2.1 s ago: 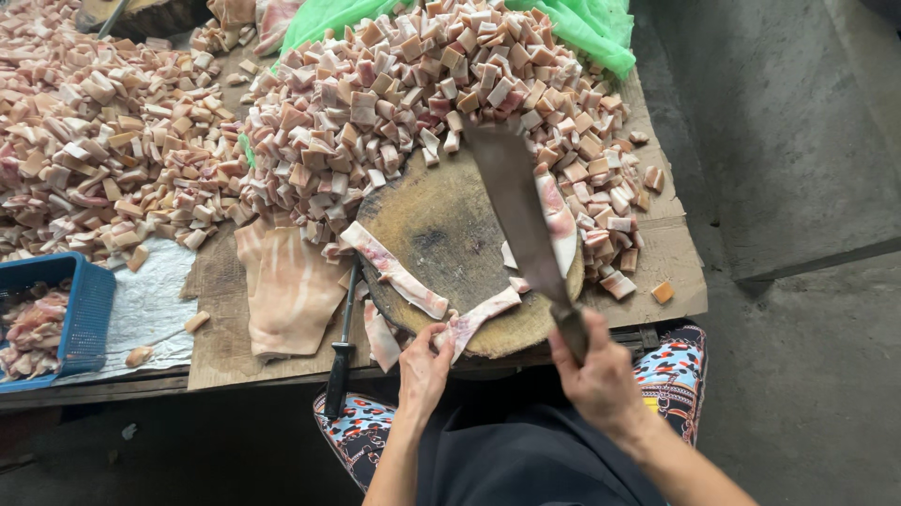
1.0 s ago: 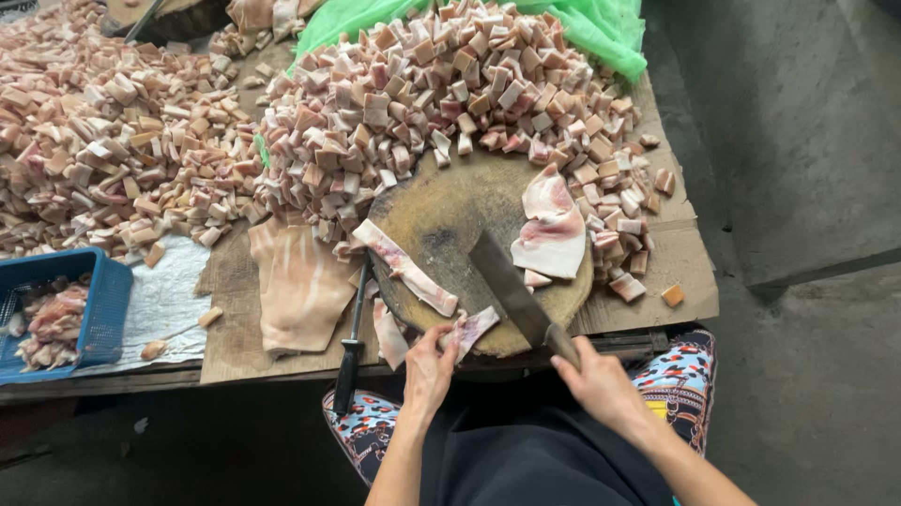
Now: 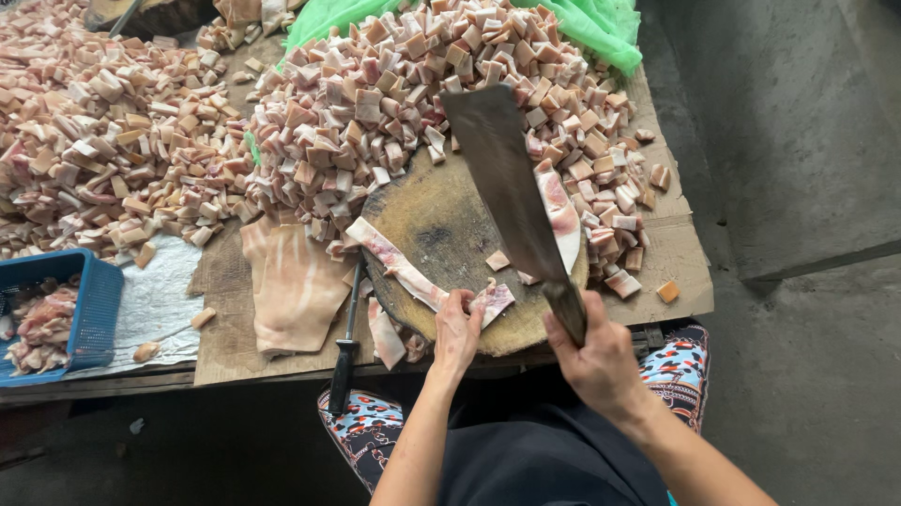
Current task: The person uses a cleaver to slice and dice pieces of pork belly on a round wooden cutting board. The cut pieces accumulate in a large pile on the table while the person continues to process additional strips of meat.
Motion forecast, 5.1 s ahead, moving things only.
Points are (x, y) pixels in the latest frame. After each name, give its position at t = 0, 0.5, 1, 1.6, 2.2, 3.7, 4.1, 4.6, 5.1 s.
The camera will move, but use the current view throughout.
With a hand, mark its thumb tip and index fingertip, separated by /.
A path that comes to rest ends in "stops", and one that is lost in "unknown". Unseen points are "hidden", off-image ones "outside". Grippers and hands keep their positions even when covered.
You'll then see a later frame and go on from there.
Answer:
cleaver: (515, 208) (510, 250) (494, 296) (559, 239) (579, 252) (575, 255) (572, 261) (569, 253) (525, 280)
long pork belly strip: (396, 264) (396, 264) (396, 264) (396, 264) (396, 264) (396, 264) (428, 269) (481, 307) (477, 320)
left hand: (481, 305)/(471, 296) (480, 295)/(472, 289) (472, 303)/(466, 291) (476, 284)/(472, 262) (503, 279)/(507, 262) (359, 230)/(339, 223) (424, 251)/(417, 225) (444, 319)/(437, 313) (435, 336)/(429, 326)
right hand: (553, 325)/(566, 316) (550, 325)/(561, 311) (530, 371)/(548, 351) (575, 319)/(586, 315) (588, 318)/(601, 318) (594, 332)/(611, 322) (595, 333)/(612, 328) (588, 314)/(600, 311) (555, 330)/(575, 324)

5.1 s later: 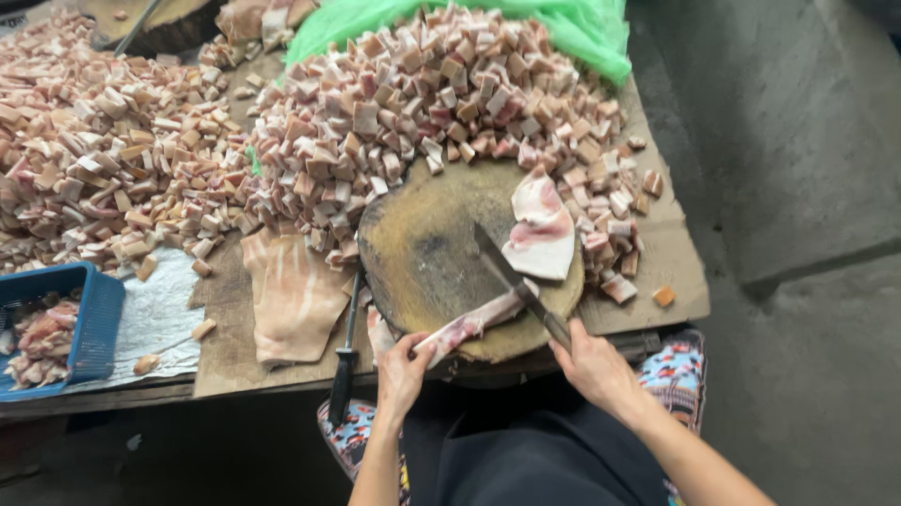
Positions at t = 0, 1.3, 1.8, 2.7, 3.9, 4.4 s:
cleaver: (518, 282) (500, 284) (491, 295) (492, 231) (472, 291) (566, 258)
left hand: (431, 341)/(425, 331) (439, 340)/(432, 331) (444, 335)/(439, 326) (456, 323)/(453, 309) (477, 332)/(467, 317) (526, 288)/(500, 263)
right hand: (549, 331)/(569, 325) (536, 337)/(552, 328) (526, 344)/(545, 335) (535, 324)/(548, 318) (514, 350)/(523, 344) (576, 328)/(589, 328)

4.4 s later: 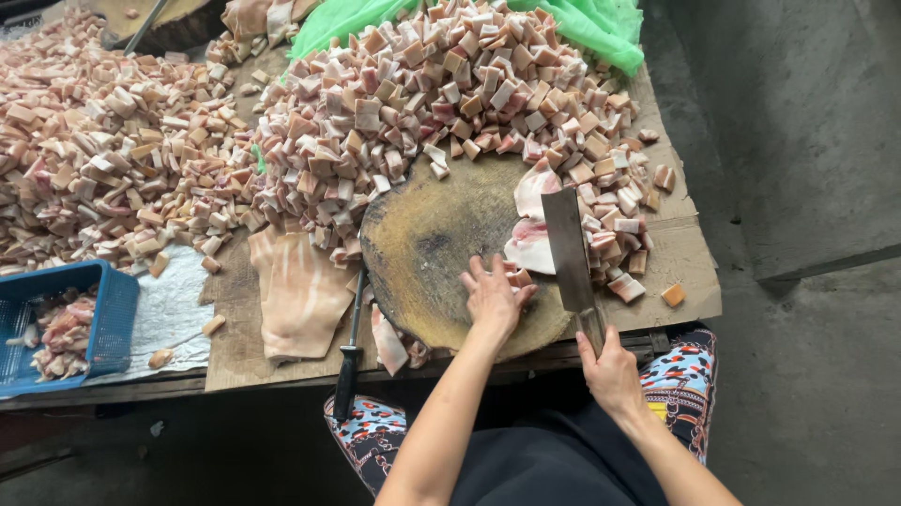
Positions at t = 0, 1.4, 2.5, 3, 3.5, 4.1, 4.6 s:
cleaver: (570, 264) (600, 274) (500, 267) (501, 281) (457, 243) (449, 292) (489, 318)
wide pork belly slab: (534, 225) (534, 225) (470, 294) (462, 298) (451, 304) (453, 292) (459, 284)
left hand: (530, 294)/(504, 269) (376, 212)/(375, 211) (467, 319)/(450, 302) (449, 296)/(441, 297) (446, 323)/(436, 312) (475, 329)/(462, 323) (459, 336)/(454, 332)
right hand: (579, 335)/(593, 335) (587, 346)/(594, 355) (531, 317)/(549, 306) (530, 339)/(548, 328) (511, 327)/(524, 315) (488, 348)/(505, 331) (539, 387)/(547, 370)

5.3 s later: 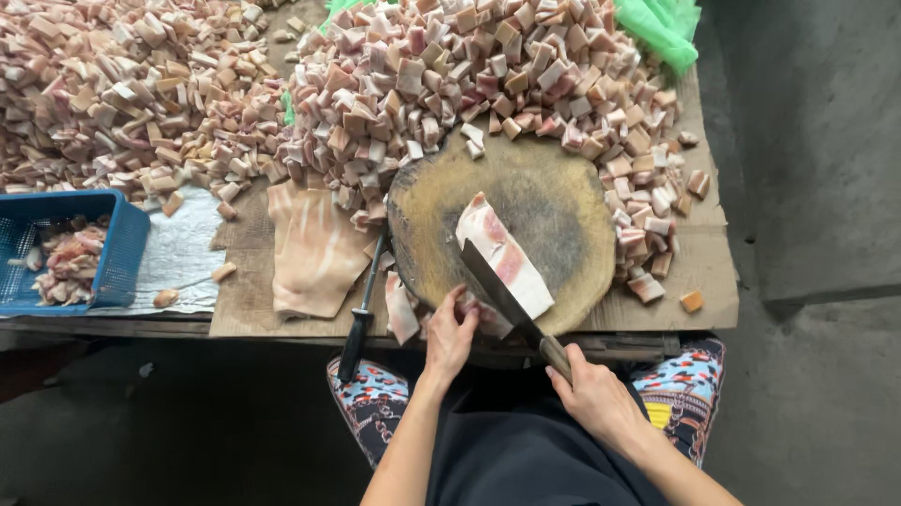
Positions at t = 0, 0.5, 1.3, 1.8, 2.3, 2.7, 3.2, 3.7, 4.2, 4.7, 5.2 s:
cleaver: (507, 301) (502, 260) (472, 209) (508, 259) (587, 261) (585, 259) (499, 285) (478, 316) (448, 288) (489, 321) (521, 253)
small pork belly offcut: (486, 316) (460, 287) (460, 296) (451, 301) (456, 294) (469, 296) (466, 303) (458, 307) (463, 301) (447, 304) (459, 307)
left hand: (470, 312)/(462, 295) (447, 293)/(440, 294) (450, 298)/(448, 301) (441, 302)/(449, 294) (463, 296)/(457, 284) (466, 290)/(468, 285) (463, 293)/(461, 298) (457, 300)/(453, 301) (458, 308)/(458, 291) (441, 304)/(441, 300) (468, 310)/(458, 301)
right hand: (552, 372)/(569, 365) (545, 338)/(555, 322) (510, 325)/(527, 310) (536, 331)/(543, 335) (602, 330)/(618, 324) (597, 333)/(612, 326) (531, 361)/(538, 355) (515, 386)/(530, 375) (492, 355)/(509, 339) (535, 383)/(551, 367) (554, 338)/(565, 331)

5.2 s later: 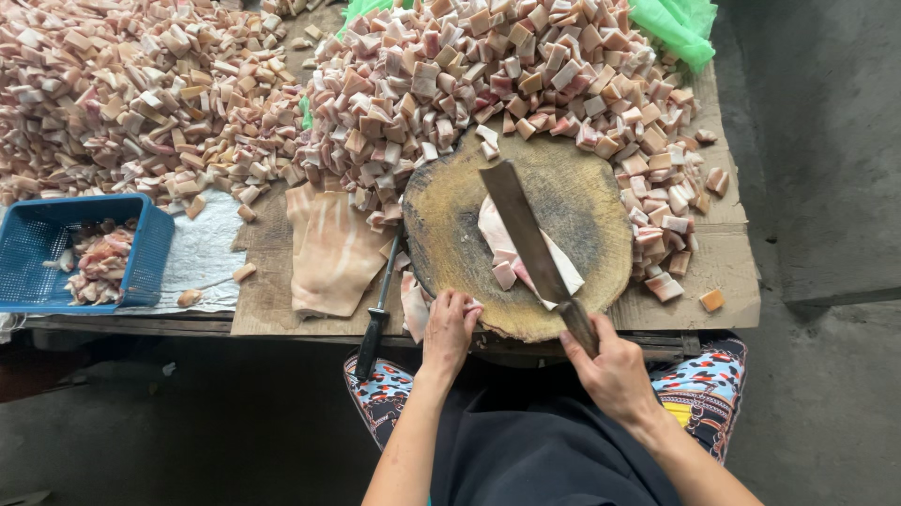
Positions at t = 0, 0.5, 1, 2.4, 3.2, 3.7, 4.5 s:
cleaver: (532, 249) (490, 289) (511, 263) (620, 261) (626, 267) (624, 260) (497, 246)
wide pork belly slab: (529, 254) (529, 254) (529, 254) (529, 254) (529, 254) (553, 250) (503, 275)
left hand: (479, 306)/(470, 298) (387, 295)/(384, 290) (329, 321)/(323, 314) (555, 279)/(540, 256) (338, 202)/(325, 193) (551, 266)/(523, 248) (476, 246)/(467, 237)
right hand: (565, 335)/(577, 327) (532, 354)/(543, 339) (545, 341)/(557, 329) (631, 331)/(645, 329) (631, 338)/(653, 341) (632, 330)/(653, 330) (521, 307)/(541, 301)

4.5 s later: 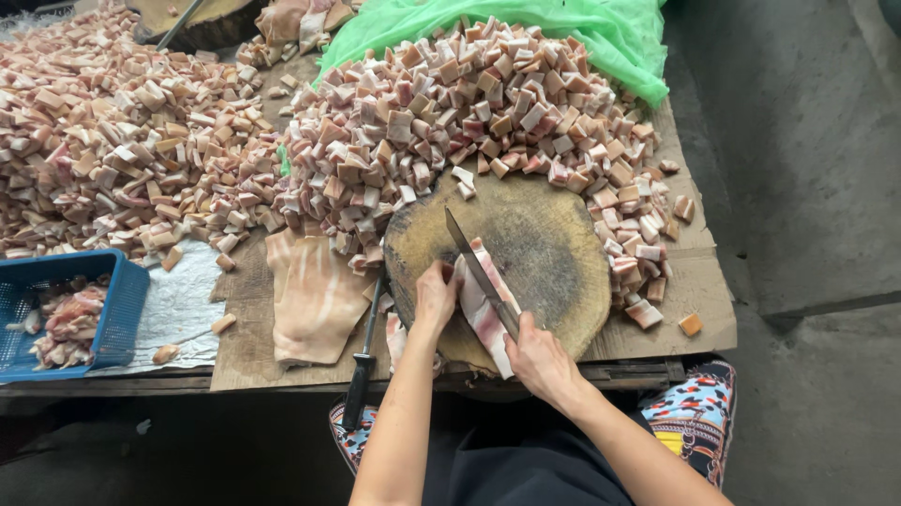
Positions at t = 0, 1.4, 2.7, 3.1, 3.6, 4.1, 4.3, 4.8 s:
cleaver: (480, 275) (460, 214) (506, 307) (503, 266) (496, 267) (519, 324) (519, 317) (495, 324)
wide pork belly slab: (487, 305) (503, 314) (496, 305) (497, 313) (510, 338) (508, 294) stops
curved pork belly strip: hidden hidden hidden hidden hidden (493, 344) (492, 343) (440, 317)
left hand: (459, 275)/(450, 267) (477, 286)/(469, 277) (462, 298)/(460, 287) (461, 308)/(461, 293) (463, 341)/(468, 321) (469, 343)/(473, 324) (460, 348)/(467, 328) (413, 324)/(417, 300)
right hand: (506, 335)/(525, 327) (485, 254)/(500, 254) (539, 370)/(556, 359) (536, 354)/(551, 338) (526, 325)/(539, 325) (553, 397)/(570, 389) (557, 391)/(574, 381) (549, 400)/(566, 386)

